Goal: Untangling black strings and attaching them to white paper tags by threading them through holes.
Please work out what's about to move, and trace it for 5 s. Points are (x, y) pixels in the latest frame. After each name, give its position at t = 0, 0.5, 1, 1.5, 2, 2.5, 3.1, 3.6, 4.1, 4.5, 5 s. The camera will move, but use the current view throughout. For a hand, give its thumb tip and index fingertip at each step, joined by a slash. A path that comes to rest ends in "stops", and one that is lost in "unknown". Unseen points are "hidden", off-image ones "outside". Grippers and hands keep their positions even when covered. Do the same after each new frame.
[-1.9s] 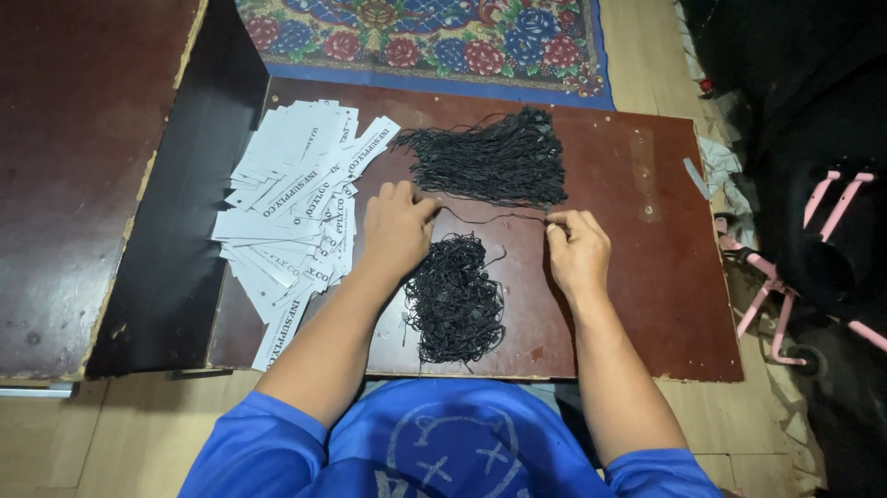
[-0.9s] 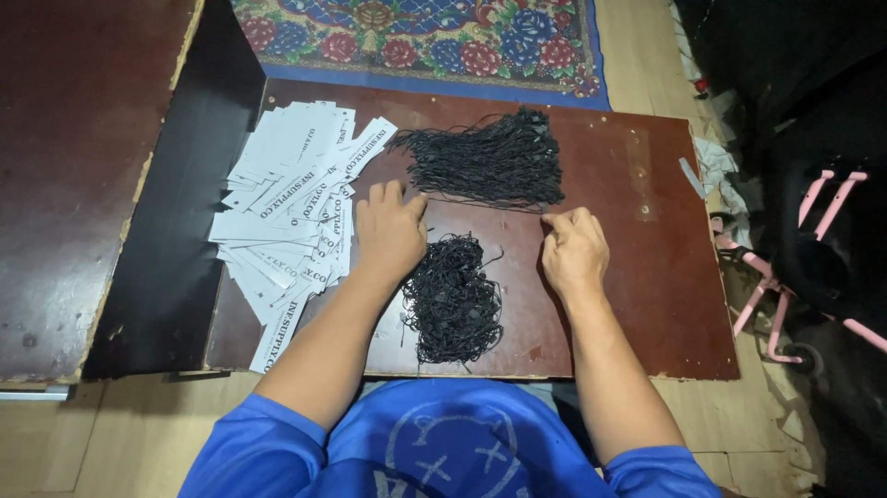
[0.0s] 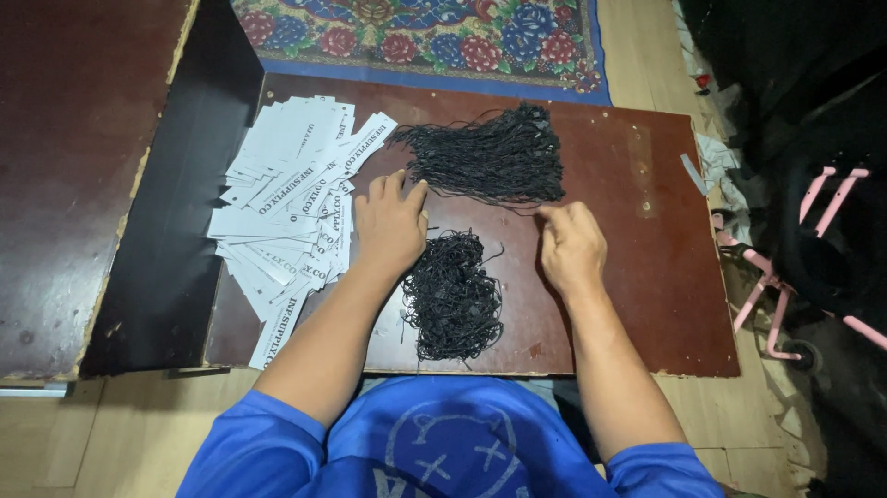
black tag string: hidden hidden hidden hidden (474, 256) (489, 247) (488, 248) (511, 236) (508, 223) (489, 200) (483, 210)
left hand: (421, 211)/(424, 188) (447, 222)/(454, 209) (450, 222)/(456, 210) (469, 260)/(464, 244) (458, 246)/(473, 216) (473, 254)/(472, 243) (492, 268)/(493, 231) (485, 265)/(482, 266) (459, 233)/(461, 240) (422, 189)/(425, 194) (418, 202)/(411, 203)
right hand: (551, 224)/(542, 214) (536, 229)/(527, 215) (511, 234)/(507, 213) (481, 267)/(483, 266) (474, 268)/(484, 269) (504, 241)/(496, 238) (498, 249)/(493, 246) (548, 220)/(544, 216) (571, 214)/(566, 207) (565, 214)/(563, 207) (545, 223)/(543, 215)

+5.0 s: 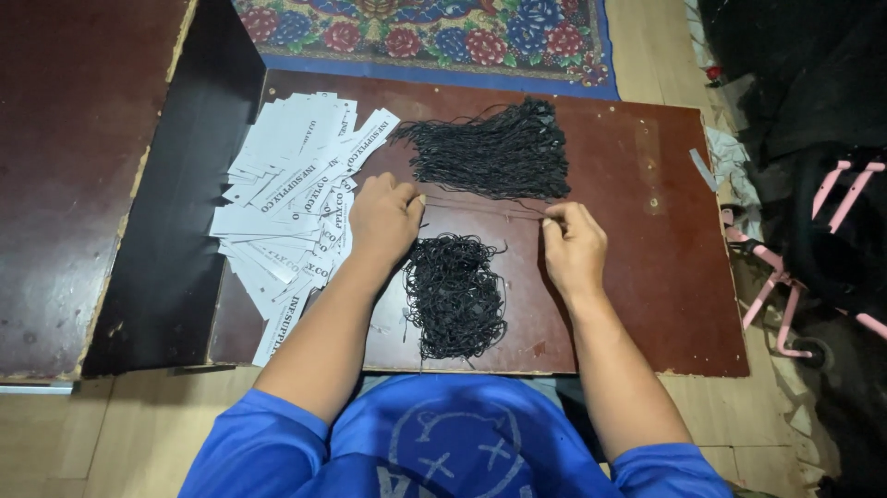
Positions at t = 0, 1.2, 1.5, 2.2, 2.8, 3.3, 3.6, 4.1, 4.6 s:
left hand: (421, 199)/(414, 201) (416, 207)/(413, 205) (417, 216)/(417, 212) (416, 208)/(418, 204) (425, 208)/(438, 194) stops
right hand: (550, 221)/(548, 213) (575, 215)/(567, 204) (553, 227)/(547, 222) (568, 221)/(565, 213) (568, 224)/(561, 210) (566, 224)/(558, 213) (566, 223)/(557, 209) stops

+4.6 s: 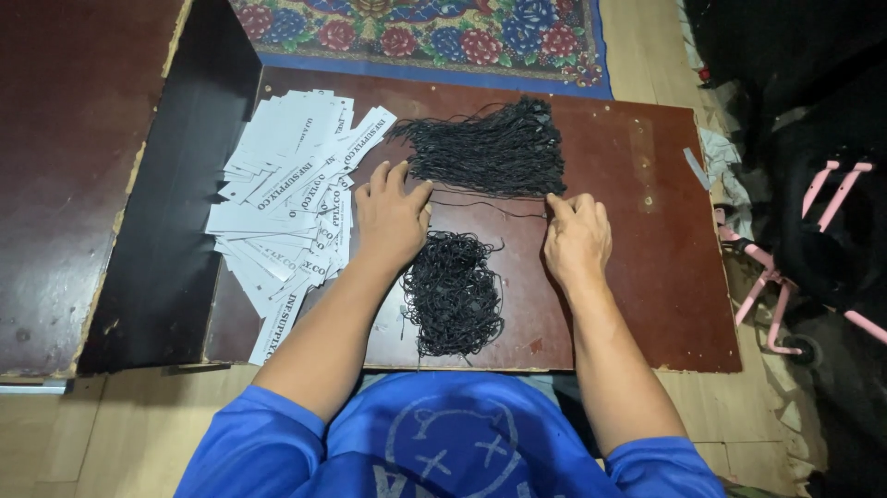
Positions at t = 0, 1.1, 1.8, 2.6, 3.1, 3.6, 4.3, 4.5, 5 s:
black tag string: hidden hidden hidden hidden hidden (485, 250) (486, 244) (488, 244) (508, 205)
left hand: (425, 205)/(428, 189) (417, 217)/(423, 207) (429, 211)/(424, 184) (472, 236)/(466, 204) (465, 230)/(461, 217) (444, 219)/(455, 205) (472, 234)/(465, 220) (494, 268)/(495, 244) (448, 214)/(448, 219)
right hand: (559, 220)/(549, 205) (562, 223)/(552, 217) (552, 221)/(550, 208) (502, 229)/(505, 207) (509, 232)/(506, 217) (491, 254)/(491, 250) (495, 242)/(501, 244) (502, 235)/(501, 237) (571, 204)/(567, 200)

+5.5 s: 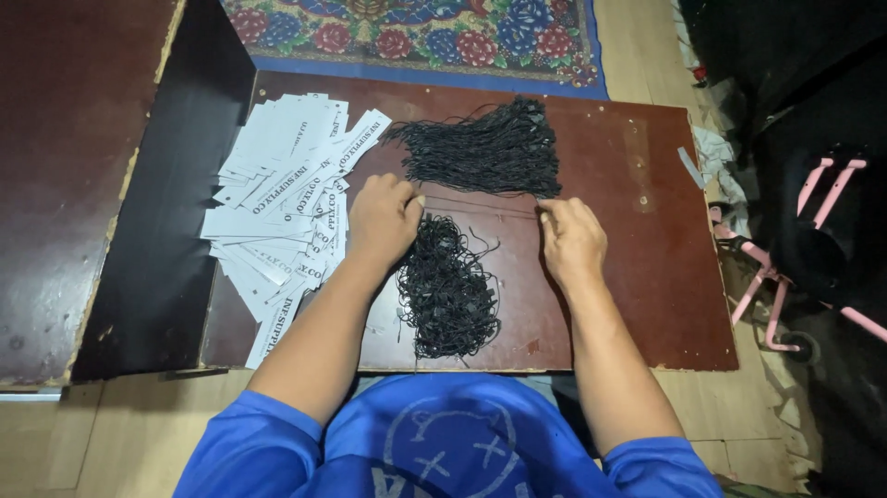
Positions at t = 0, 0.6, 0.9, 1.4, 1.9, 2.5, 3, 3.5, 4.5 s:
left hand: (423, 199)/(412, 202) (424, 204)/(411, 205) (415, 203)/(410, 202) (417, 209)/(426, 209) (411, 215)/(413, 209) (418, 219)/(421, 214) (416, 205)/(420, 190) (421, 199)/(421, 180) (449, 232)/(444, 227)
right hand: (543, 215)/(543, 208) (545, 218)/(546, 209) (550, 216)/(550, 209) (548, 222)/(537, 216) (554, 222)/(546, 217) (551, 222)/(544, 219) (539, 220)/(545, 205) (541, 220)/(541, 204) (503, 241)/(495, 233)

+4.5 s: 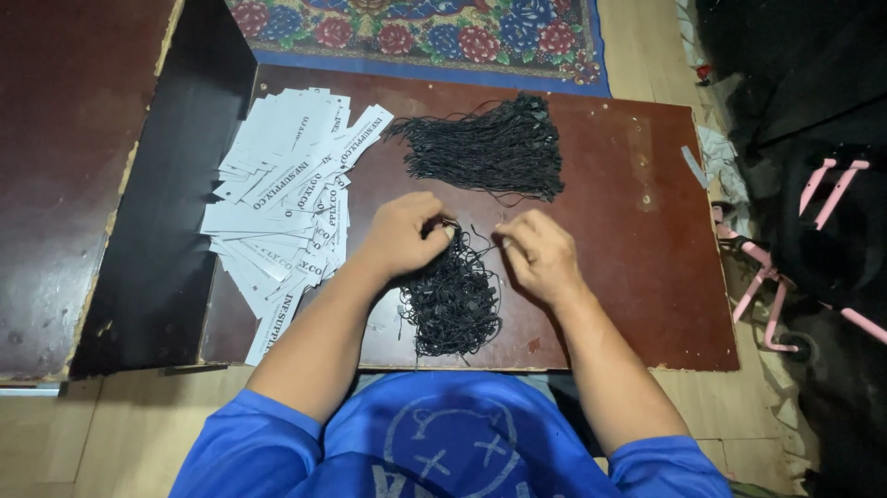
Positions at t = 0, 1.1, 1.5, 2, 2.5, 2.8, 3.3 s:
black tag string: hidden (477, 238) (482, 244) (485, 242) (488, 243) (487, 247) (501, 235)
left hand: (452, 230)/(447, 225) (437, 234)/(446, 224) (435, 233)/(447, 223) (436, 233)/(447, 223) (440, 233)/(450, 223) (478, 234)/(480, 206) (478, 236)/(472, 240)
right hand: (506, 240)/(498, 232) (488, 244)/(482, 240) (493, 243)/(496, 243) (499, 239)/(500, 237) (502, 239)/(500, 235) (496, 244)/(496, 239) (522, 230)/(515, 222)

